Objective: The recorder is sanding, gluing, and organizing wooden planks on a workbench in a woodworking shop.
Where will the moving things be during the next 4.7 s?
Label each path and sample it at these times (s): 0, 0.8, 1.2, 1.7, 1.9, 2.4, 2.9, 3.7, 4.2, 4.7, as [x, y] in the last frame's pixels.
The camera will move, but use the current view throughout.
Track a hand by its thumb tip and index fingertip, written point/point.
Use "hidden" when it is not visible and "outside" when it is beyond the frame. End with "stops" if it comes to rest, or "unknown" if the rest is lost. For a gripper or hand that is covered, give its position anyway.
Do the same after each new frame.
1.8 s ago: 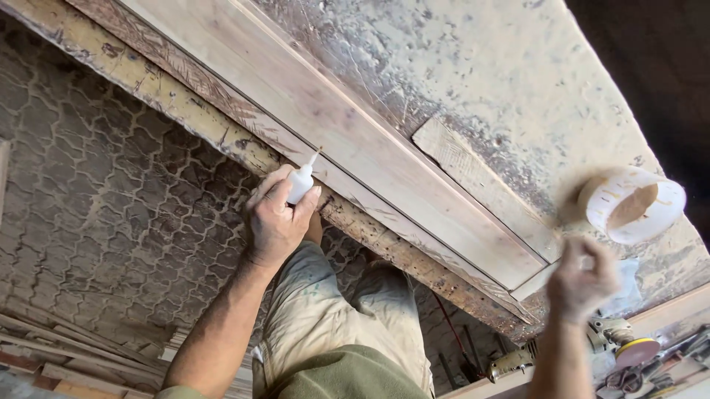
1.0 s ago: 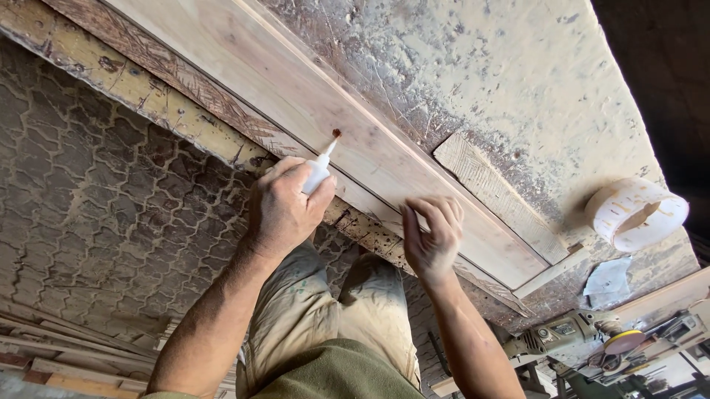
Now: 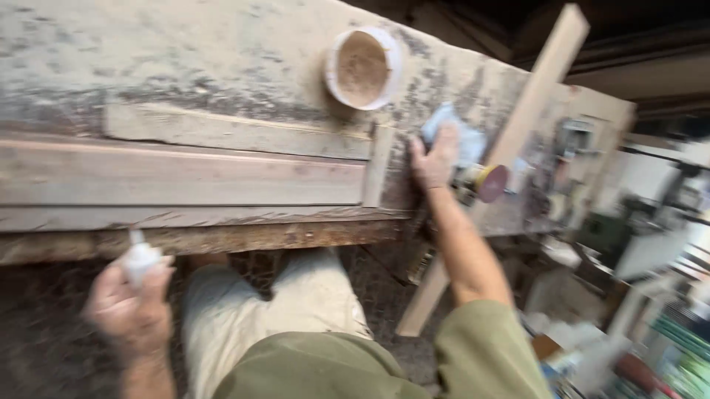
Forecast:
white glue bottle: [141, 260] outside outside outside outside outside outside outside outside outside
light blue sandpaper piece: [446, 129] [113, 202] [105, 187] [110, 183] [260, 166] [253, 167] [254, 168] [234, 168] outside [290, 177]
left hand: [158, 269]/[142, 255] outside outside outside outside outside outside outside unknown
right hand: [417, 141]/[447, 125] [147, 223]/[116, 198] [142, 218]/[93, 183] [150, 198]/[124, 166] [258, 186]/[262, 159] [249, 187]/[256, 161] [249, 187]/[256, 162] [237, 186]/[245, 164] outside [289, 201]/[286, 169]

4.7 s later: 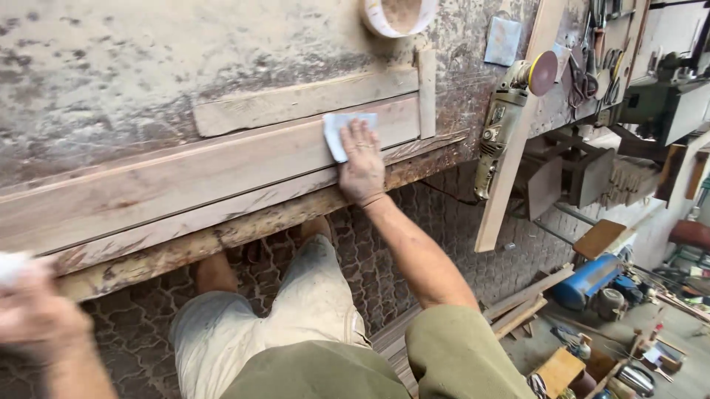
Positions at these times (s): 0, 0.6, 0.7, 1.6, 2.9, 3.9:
white glue bottle: [9, 268] [369, 180] [395, 178] [469, 110] stops
light blue sandpaper piece: [348, 133] [478, 83] stops
angle grinder with sanding disc: [505, 120] [505, 120] [505, 120] [505, 120] outside [86, 295]
left hand: [15, 265]/[17, 261] [394, 181]/[383, 163] [418, 177]/[410, 154] [362, 233]/[349, 232] outside [140, 310]/[62, 308]
right hand: [351, 158]/[342, 127] [442, 120]/[466, 95] [417, 178]/[417, 145] [481, 125]/[516, 119] outside/[77, 391] [305, 162]/[330, 119]

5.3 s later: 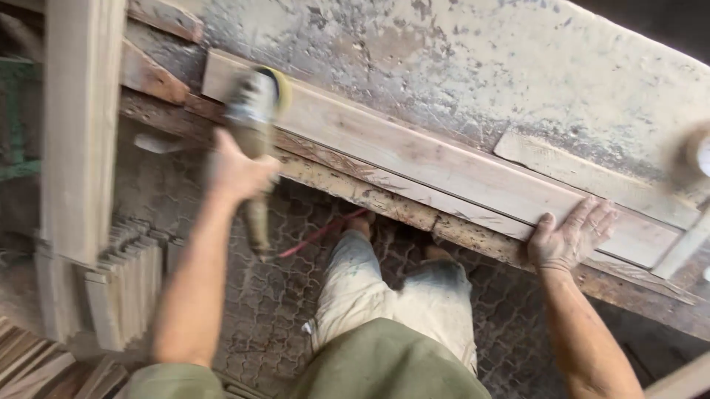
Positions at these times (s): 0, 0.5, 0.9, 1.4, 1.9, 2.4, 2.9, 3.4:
angle grinder with sanding disc: [253, 133] [382, 184] [541, 231] [237, 166] [353, 208] [546, 277] [490, 386] [695, 332]
left hand: [268, 165]/[240, 144] [399, 221]/[359, 183] [530, 284]/[522, 237] [254, 191]/[221, 163] [364, 234]/[328, 208] [567, 336]/[546, 299] outside [447, 381]/[425, 349]
right hand: [552, 214]/[594, 196] [545, 211]/[588, 195] [597, 236]/[620, 222] [593, 244]/[629, 228] [597, 260]/[611, 243] [504, 357]/[494, 330] outside [618, 394]/[613, 394]

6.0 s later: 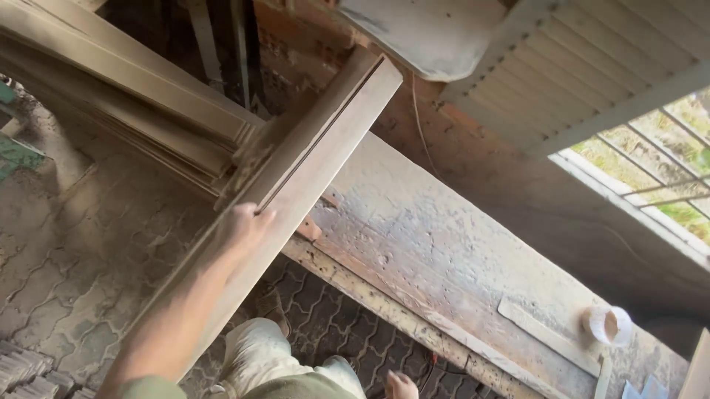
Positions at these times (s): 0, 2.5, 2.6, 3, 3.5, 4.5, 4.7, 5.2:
stack of long wooden planks: [246, 194] outside outside outside outside outside outside outside
left hand: [274, 208]/[261, 230] outside outside outside outside outside outside outside

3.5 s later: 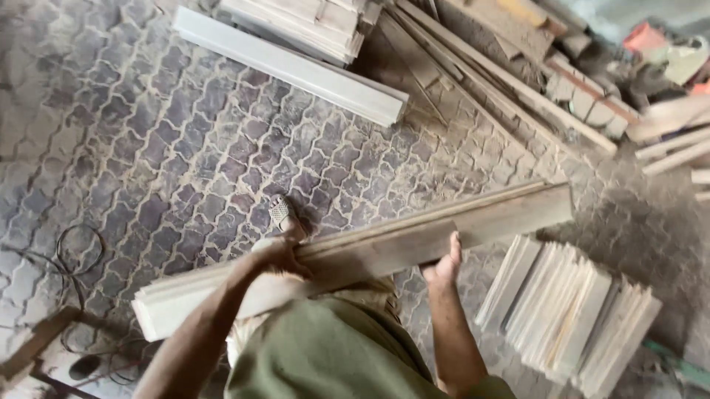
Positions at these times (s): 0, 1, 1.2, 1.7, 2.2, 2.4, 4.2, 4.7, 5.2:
stack of long wooden planks: [361, 255] [286, 113] [275, 103] [265, 90] [266, 86] [260, 85] hidden hidden hidden
left hand: [316, 280]/[304, 259] [229, 102]/[230, 100] [229, 97]/[231, 93] [236, 79]/[228, 76] [226, 60]/[228, 75] [217, 60]/[220, 78] unknown
right hand: [457, 232]/[443, 228] [309, 139]/[320, 132] [315, 118]/[313, 119] [310, 113]/[313, 112] [314, 112]/[313, 112] [309, 104]/[304, 111] [123, 287]/[129, 279] outside outside

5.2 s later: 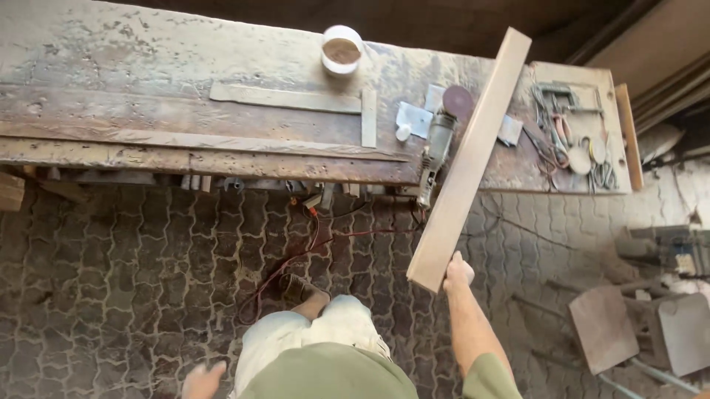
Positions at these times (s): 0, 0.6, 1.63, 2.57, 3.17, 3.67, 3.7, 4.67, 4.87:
angle grinder with sanding disc: [438, 144] [438, 144] [438, 144] [438, 144] [438, 144] [451, 146] [451, 154] [52, 126] [29, 133]
tan wooden plank: [470, 158] [483, 154] [174, 135] [208, 123] [198, 130] stops
left hand: [225, 352]/[213, 361] [256, 273]/[243, 286] [190, 130]/[199, 147] unknown
right hand: [456, 252]/[449, 258] [471, 227]/[454, 249] [302, 146]/[323, 156] [264, 146]/[278, 127] [427, 171]/[462, 170] [441, 158]/[440, 162] [443, 165]/[439, 168] [129, 187]/[137, 164] [104, 192]/[107, 167]

